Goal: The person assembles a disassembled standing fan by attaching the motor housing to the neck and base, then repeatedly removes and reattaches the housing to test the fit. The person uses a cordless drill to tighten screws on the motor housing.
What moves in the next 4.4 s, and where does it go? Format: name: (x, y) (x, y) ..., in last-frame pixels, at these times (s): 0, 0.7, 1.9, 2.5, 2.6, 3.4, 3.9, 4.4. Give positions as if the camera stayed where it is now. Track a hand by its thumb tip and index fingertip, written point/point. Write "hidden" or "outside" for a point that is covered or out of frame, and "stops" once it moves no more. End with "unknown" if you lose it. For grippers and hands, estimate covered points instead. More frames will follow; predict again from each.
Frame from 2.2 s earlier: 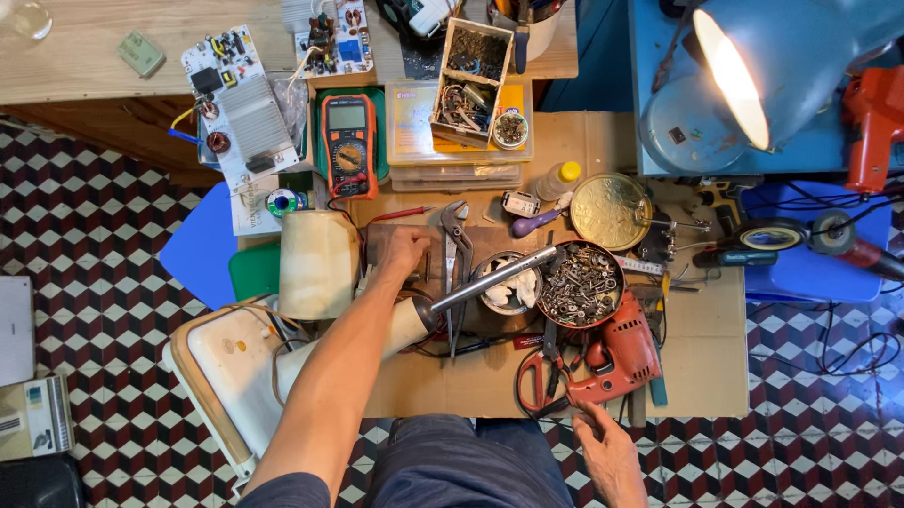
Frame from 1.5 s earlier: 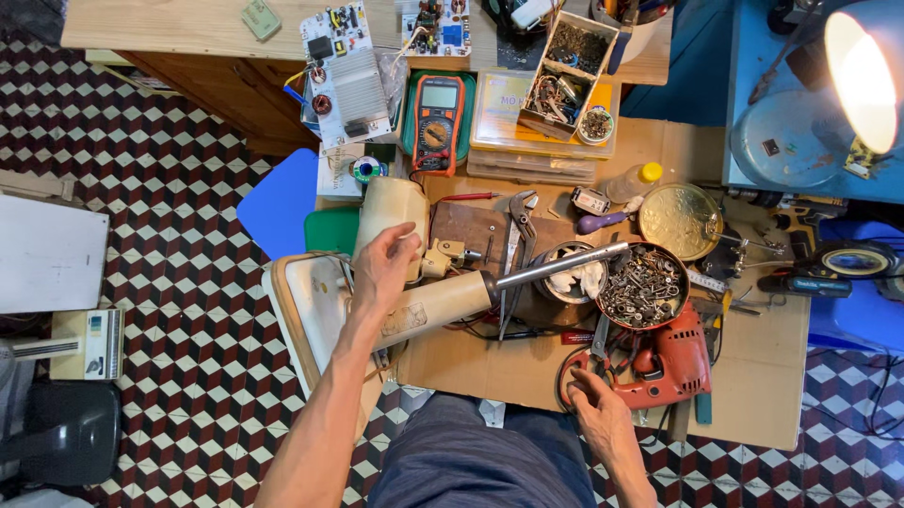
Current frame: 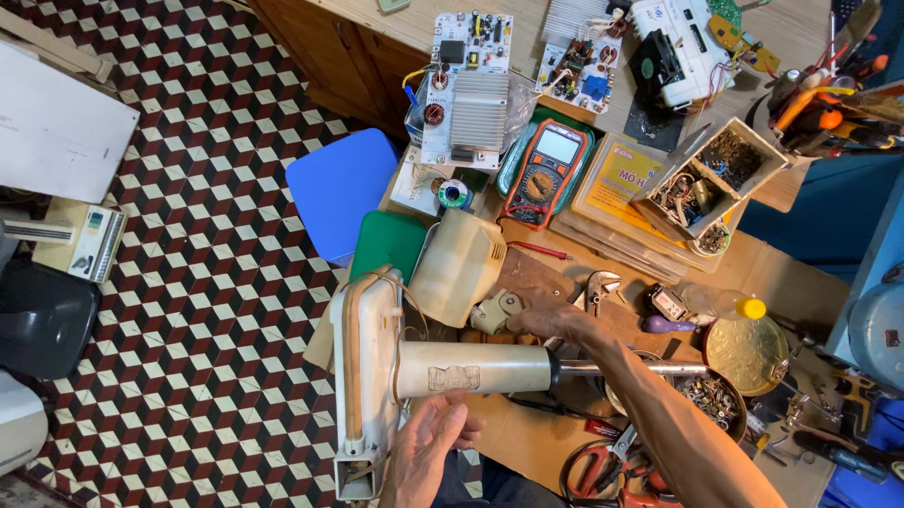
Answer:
cream fan motor housing: (458, 268) (536, 272) outside outside outside outside outside outside
left hand: (455, 406)/(463, 400) (545, 354)/(539, 334) outside/(764, 480) (694, 403)/(702, 385) (702, 407)/(707, 390) (730, 435)/(727, 411) (727, 439)/(734, 416) (713, 440)/(723, 413)
right hand: (511, 328)/(500, 309) (556, 377)/(556, 339) outside (791, 496)/(766, 474) (800, 481)/(775, 459) (801, 418)/(777, 403) (793, 410)/(770, 402) (779, 402)/(762, 402)

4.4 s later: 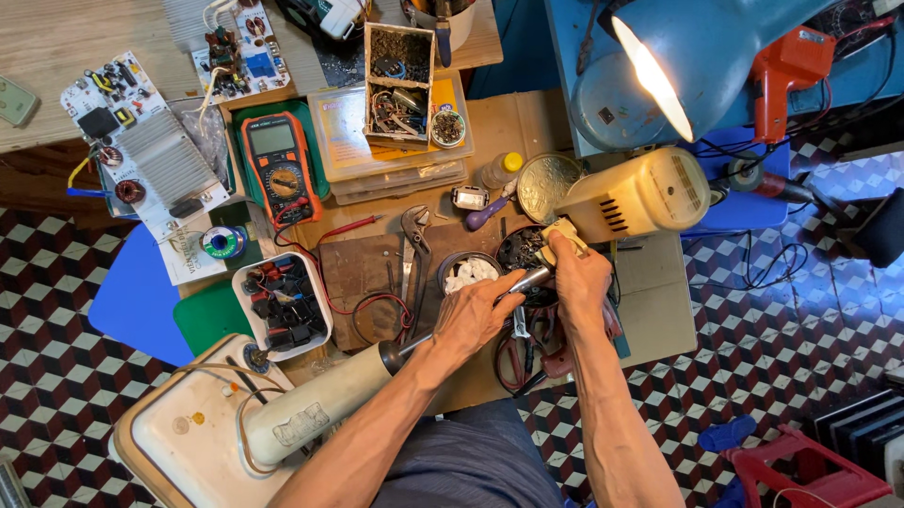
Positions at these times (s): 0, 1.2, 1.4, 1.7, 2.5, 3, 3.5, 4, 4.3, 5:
cream fan motor housing: (636, 196) (623, 211) (627, 206) (648, 218) (395, 435) hidden hidden outside hidden hidden
fan base with neck pole: (233, 435) (223, 438) (224, 438) (221, 437) outside outside (237, 456) (238, 428) stops
white plastic tub of capacitors: (282, 303) (282, 303) (282, 303) (282, 303) (282, 303) (282, 303) (282, 303) (282, 303) (282, 303) (245, 269)
left hand: (520, 299)/(521, 271) (519, 296)/(507, 280) (519, 295)/(505, 278) (517, 310)/(505, 293) (324, 494)/(300, 448) outside outside outside outside outside
right hand: (553, 233)/(552, 239) (547, 241)/(543, 241) (547, 240)/(547, 239) (550, 250)/(552, 240) (301, 498)/(349, 426) outside outside (246, 335)/(257, 316) (237, 292)/(254, 286) (307, 281)/(311, 275)

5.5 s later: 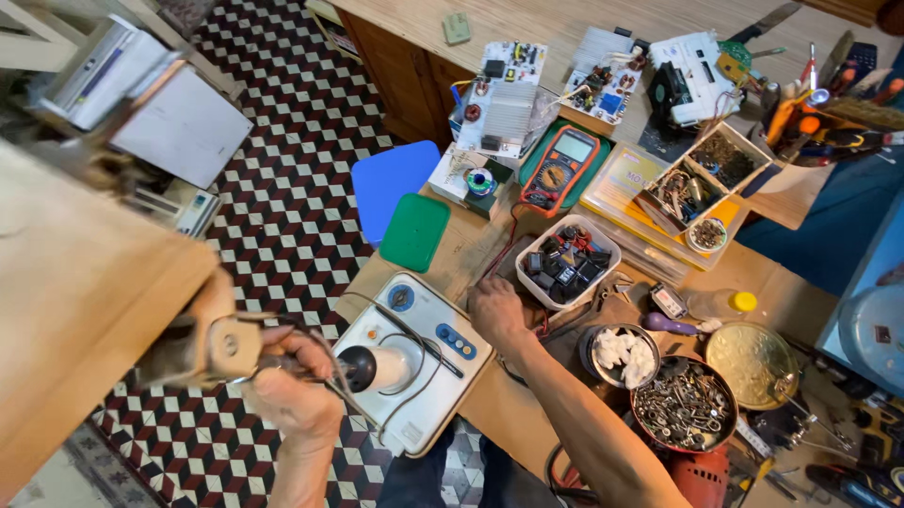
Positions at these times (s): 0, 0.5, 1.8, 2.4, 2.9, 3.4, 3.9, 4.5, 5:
cream fan motor housing: (78, 310) hidden (48, 362) outside outside outside outside (2, 47) (43, 35)
fan base with neck pole: (403, 363) (412, 357) (386, 344) (364, 321) (343, 302) (332, 304) (314, 291) (305, 305) (309, 342)
green plastic lid: (414, 231) (414, 231) (414, 231) (410, 222) (417, 223) (422, 234) (420, 228) (444, 240) (459, 257)
left hand: (259, 376)/(285, 332) (206, 392)/(233, 355) (249, 362)/(271, 343) (169, 360)/(206, 349) (205, 275)/(233, 269) (176, 251)/(211, 255) (150, 231)/(194, 242) (153, 220)/(200, 231) (163, 213)/(201, 228)
right hand: (471, 304)/(473, 297) (480, 322)/(479, 314) (439, 334)/(438, 331) (430, 255)/(440, 260) (445, 254)/(454, 251) (443, 244)/(457, 242) (387, 255)/(404, 214) (441, 271)/(474, 225) (478, 261)/(489, 253)

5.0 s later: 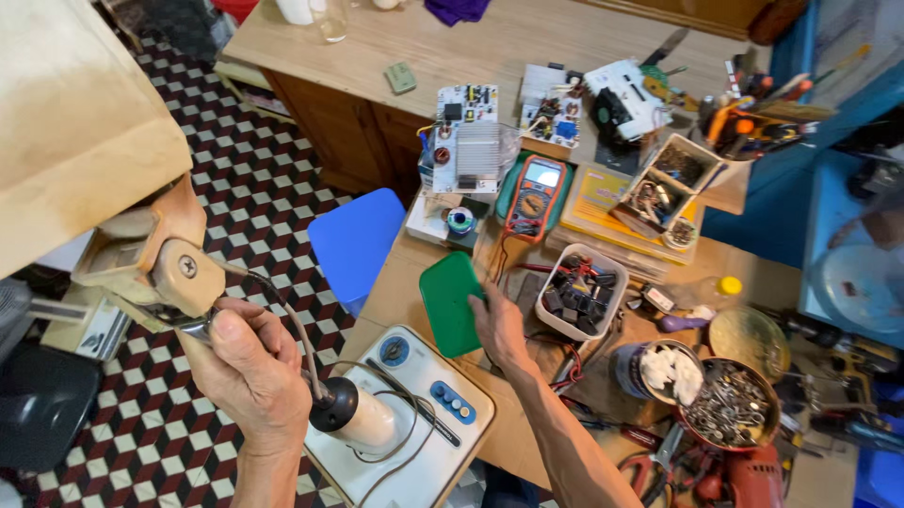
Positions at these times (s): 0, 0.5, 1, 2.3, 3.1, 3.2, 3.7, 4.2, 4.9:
cream fan motor housing: (78, 127) (85, 169) (146, 154) (146, 153) (175, 92) (192, 89) (214, 43) (169, 71) (143, 132)
fan base with neck pole: (395, 423) (353, 484) (313, 469) (373, 328) (388, 338) (382, 344) (339, 400) (381, 420) (466, 387)
green plastic lid: (453, 303) (572, 294) stops
left hand: (224, 310)/(245, 320) (320, 302)/(325, 284) (346, 331)/(324, 292) (359, 263)/(352, 238) (353, 244)/(329, 206) (357, 245)/(336, 211) (326, 288)/(295, 219) (351, 215)/(307, 173) (347, 263)/(344, 240)
right hand: (475, 304)/(483, 294) (457, 397)/(472, 360) (313, 418)/(343, 365) (361, 337)/(366, 298) (374, 329)/(396, 293) (381, 330)/(402, 283) (419, 423)/(456, 370) (411, 414)/(425, 366) (375, 321)/(384, 278)

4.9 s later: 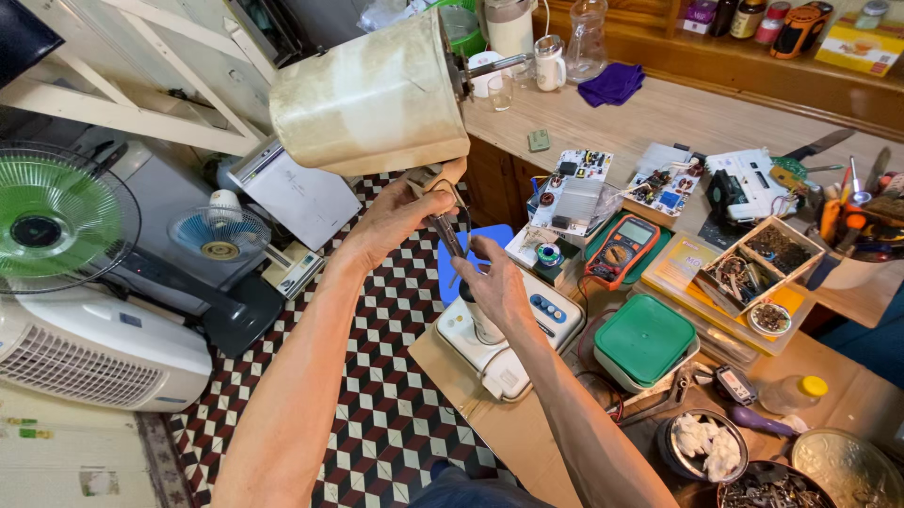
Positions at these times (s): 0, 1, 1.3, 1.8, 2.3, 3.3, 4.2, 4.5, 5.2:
cream fan motor housing: (370, 102) (354, 105) (393, 106) (447, 79) stops
fan base with neck pole: (506, 325) (501, 325) (487, 328) (427, 313) (380, 303) (364, 269) stops
left hand: (446, 196)/(450, 191) (437, 238)/(443, 226) (448, 254)/(458, 231) (439, 244)/(448, 223) (411, 229)/(439, 214) (413, 218)/(446, 207) (407, 212)/(442, 203) stops
right hand: (456, 260)/(472, 238) (474, 221)/(482, 184) (485, 196)/(486, 165) (467, 251)/(472, 236) (438, 291)/(447, 279) (405, 171)/(446, 141) (403, 162)/(437, 136) (397, 160)/(429, 132) (399, 164)/(431, 140)

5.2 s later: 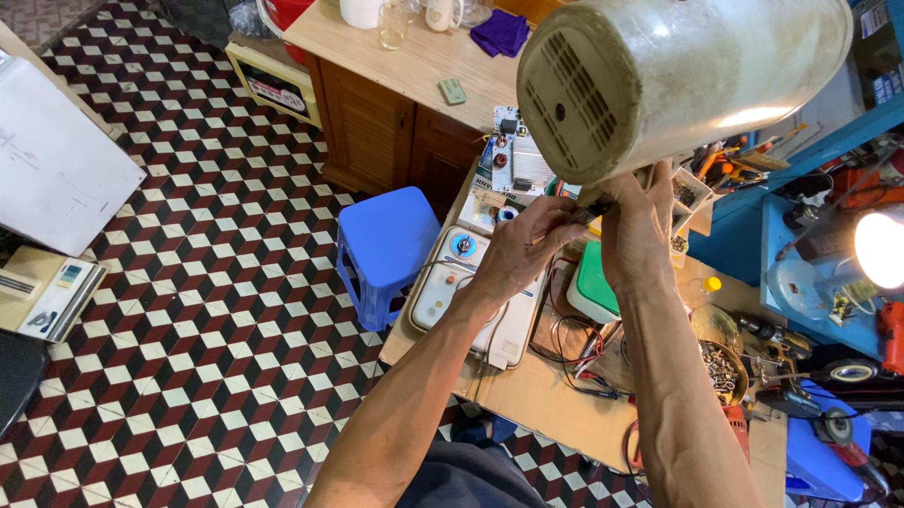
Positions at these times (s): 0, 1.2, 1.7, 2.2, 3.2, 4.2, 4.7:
cream fan motor housing: (678, 82) (557, 68) (599, 84) (575, 83) (573, 91) hidden hidden
fan base with neck pole: (477, 299) (589, 317) (677, 284) (662, 260) (662, 258) (617, 292) hidden
left hand: (579, 228)/(576, 209) (579, 231)/(565, 211) (662, 170)/(585, 137) (623, 164)/(568, 150) (623, 159)/(566, 142) (570, 195)/(536, 182) unknown
right hand: (603, 176)/(627, 144) (680, 281)/(672, 256) (625, 339)/(610, 327) (620, 346)/(606, 340) (608, 373)/(602, 361) (670, 384)/(662, 380) (699, 385)/(688, 384)

